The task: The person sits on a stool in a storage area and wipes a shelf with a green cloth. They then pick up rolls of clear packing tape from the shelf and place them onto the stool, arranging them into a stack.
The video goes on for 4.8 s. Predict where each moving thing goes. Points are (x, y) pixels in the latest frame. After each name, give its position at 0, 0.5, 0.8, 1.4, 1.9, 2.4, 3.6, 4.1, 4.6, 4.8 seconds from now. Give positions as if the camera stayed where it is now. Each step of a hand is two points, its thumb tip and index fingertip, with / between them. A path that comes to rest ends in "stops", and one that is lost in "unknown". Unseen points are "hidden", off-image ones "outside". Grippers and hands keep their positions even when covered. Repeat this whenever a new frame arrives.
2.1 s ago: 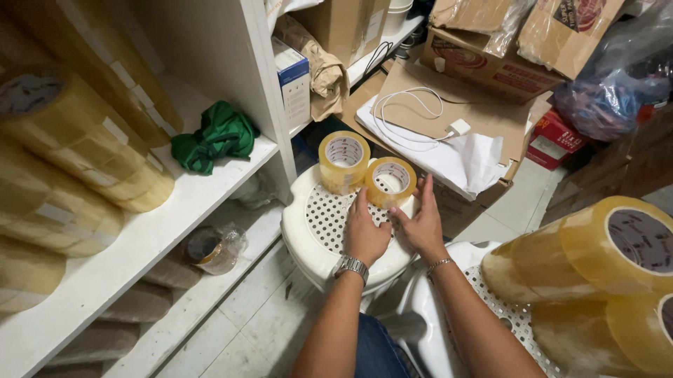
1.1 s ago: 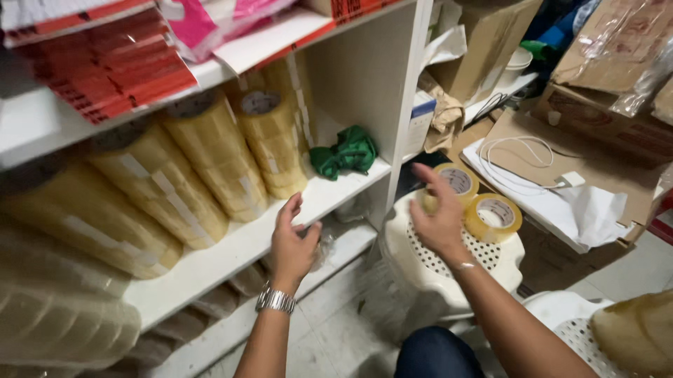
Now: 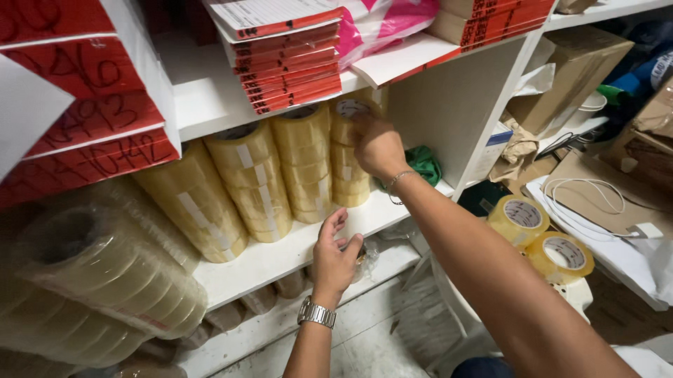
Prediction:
clear packing tape roll: (352, 118) (385, 128) (426, 197) (472, 242) (468, 249) (466, 248) (464, 249) (457, 255) stops
left hand: (360, 237)/(342, 209) (367, 237)/(352, 211) (399, 200)/(403, 206) (459, 238)/(450, 245) (465, 252)/(443, 249) (457, 249)/(443, 248) (462, 253)/(445, 243) (429, 264)/(418, 244) (389, 254)/(384, 236) (385, 252)/(379, 235)
right hand: (355, 132)/(354, 124) (395, 145)/(398, 129) (453, 216)/(447, 201) (514, 258)/(504, 238) (481, 278)/(504, 250) (480, 270)/(504, 247) (483, 271)/(505, 248) (499, 267)/(500, 247) (409, 207)/(413, 163) (384, 183)/(389, 150)

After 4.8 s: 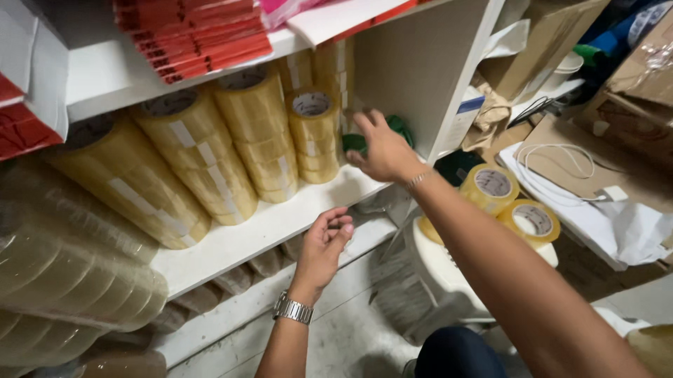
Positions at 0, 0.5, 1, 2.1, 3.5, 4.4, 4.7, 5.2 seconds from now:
clear packing tape roll: (312, 112) (313, 113) (318, 114) (468, 188) (550, 210) stops
left hand: (351, 228)/(346, 210) (335, 223)/(330, 206) (341, 223)/(336, 206) (452, 198)/(425, 189) (520, 244)/(504, 214) (523, 252)/(510, 210) stops
right hand: (348, 156)/(353, 119) (331, 124)/(320, 110) (332, 129)/(331, 117) (472, 221)/(474, 202) (531, 229)/(559, 223) (528, 234)/(550, 224) (531, 237)/(551, 219) (542, 228)/(572, 205)

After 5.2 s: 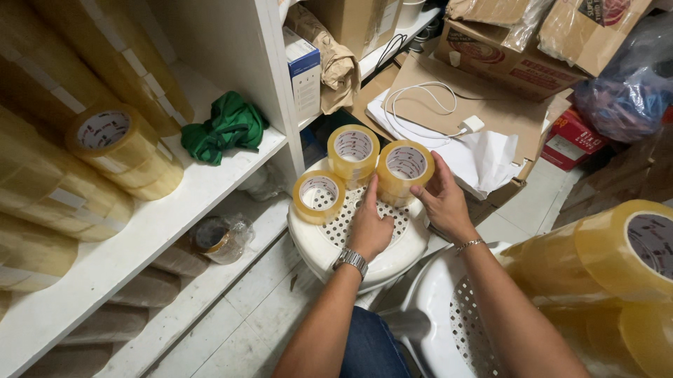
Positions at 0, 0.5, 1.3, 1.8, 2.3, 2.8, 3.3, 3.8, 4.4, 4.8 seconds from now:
clear packing tape roll: (109, 140) (109, 140) (109, 140) (109, 140) (114, 137) (131, 132) (190, 158) (280, 180) (317, 183) (319, 183)
left hand: (387, 220)/(374, 174) (377, 220)/(363, 175) (219, 255)/(208, 218) (169, 258)/(153, 228) (161, 256)/(144, 227) (164, 253)/(146, 226) (163, 203)/(177, 196) (251, 182)/(258, 193) (295, 189)/(288, 187) (291, 190)/(290, 181)
right hand: (407, 184)/(432, 151) (412, 188)/(446, 148) (234, 183)/(226, 138) (135, 164)/(134, 130) (123, 157)/(120, 139) (145, 148)/(141, 127) (217, 178)/(210, 155) (293, 201)/(286, 179) (334, 204)/(343, 175) (338, 203)/(348, 175)

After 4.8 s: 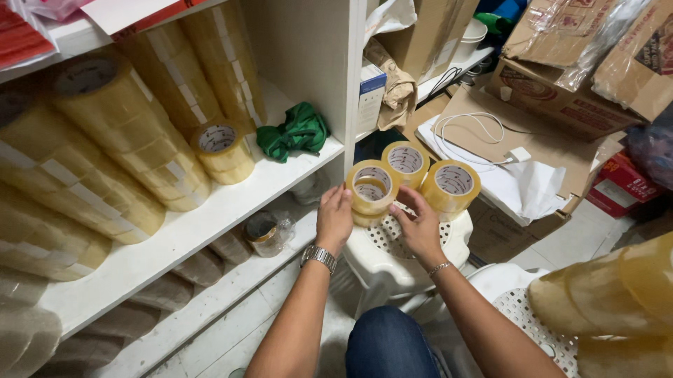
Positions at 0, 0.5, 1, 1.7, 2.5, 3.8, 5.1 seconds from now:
clear packing tape roll: (220, 146) (220, 146) (220, 146) (220, 146) (220, 146) (215, 147) (292, 200)
left hand: (346, 191)/(344, 184) (345, 192)/(344, 187) (345, 192)/(345, 189) (350, 191)/(346, 191) (334, 199)/(329, 193) (233, 226)/(224, 209) (284, 206)/(264, 204)
right hand: (388, 208)/(399, 184) (387, 208)/(399, 187) (388, 208)/(399, 190) (387, 211)/(398, 193) (397, 203)/(407, 185) (233, 161)/(244, 155) (309, 225)/(299, 208)

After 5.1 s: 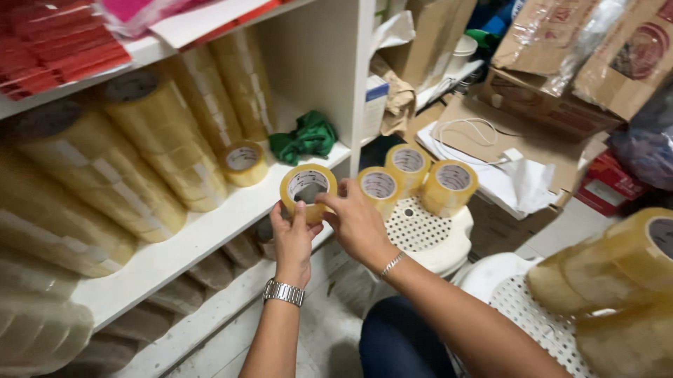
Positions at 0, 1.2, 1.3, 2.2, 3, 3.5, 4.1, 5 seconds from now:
clear packing tape roll: (309, 192) (443, 229) stops
clear packing tape roll: (245, 164) (245, 164) (245, 164) (245, 164) (245, 164) (245, 164) (245, 164) (254, 177)
left hand: (301, 199)/(279, 200) (433, 235)/(412, 220) (434, 237)/(417, 224) (432, 243)/(420, 223) (431, 245)/(416, 222) (350, 228)/(341, 206) (271, 226)/(258, 210) (258, 221)/(244, 211)
right hand: (324, 215)/(315, 200) (455, 255)/(475, 224) (457, 254)/(477, 225) (460, 256)/(476, 225) (473, 251)/(473, 222) (401, 224)/(395, 201) (267, 200)/(255, 170) (276, 191)/(267, 182)

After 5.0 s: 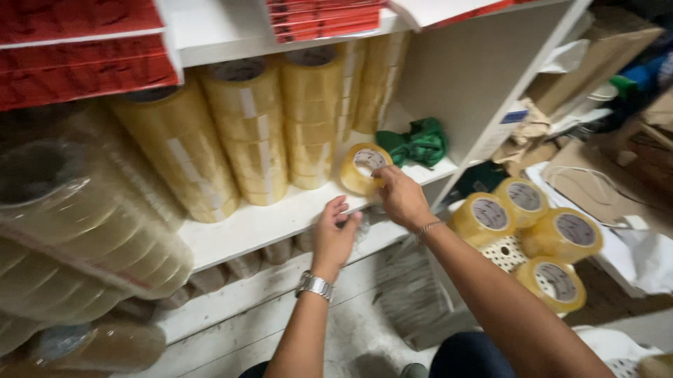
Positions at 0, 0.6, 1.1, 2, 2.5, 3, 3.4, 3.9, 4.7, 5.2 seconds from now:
clear packing tape roll: (365, 169) (404, 233) (464, 237) (614, 281) (566, 293) (531, 285) (529, 283) (534, 282) (542, 290) (542, 290)
left hand: (359, 214)/(344, 198) (361, 203)/(377, 225) (430, 229)/(424, 232) (548, 265)/(559, 276) (502, 281)/(483, 268) (475, 274)/(460, 263) (470, 270)/(455, 261) (469, 269)/(454, 260) (389, 235)/(389, 237) (331, 215)/(327, 214)
right hand: (380, 189)/(373, 176) (430, 231)/(425, 237) (495, 259)/(503, 220) (543, 295)/(583, 253) (512, 324)/(557, 276) (492, 310)/(529, 279) (489, 309)/(525, 281) (491, 307)/(529, 274) (487, 255)/(492, 242) (410, 197)/(407, 181)

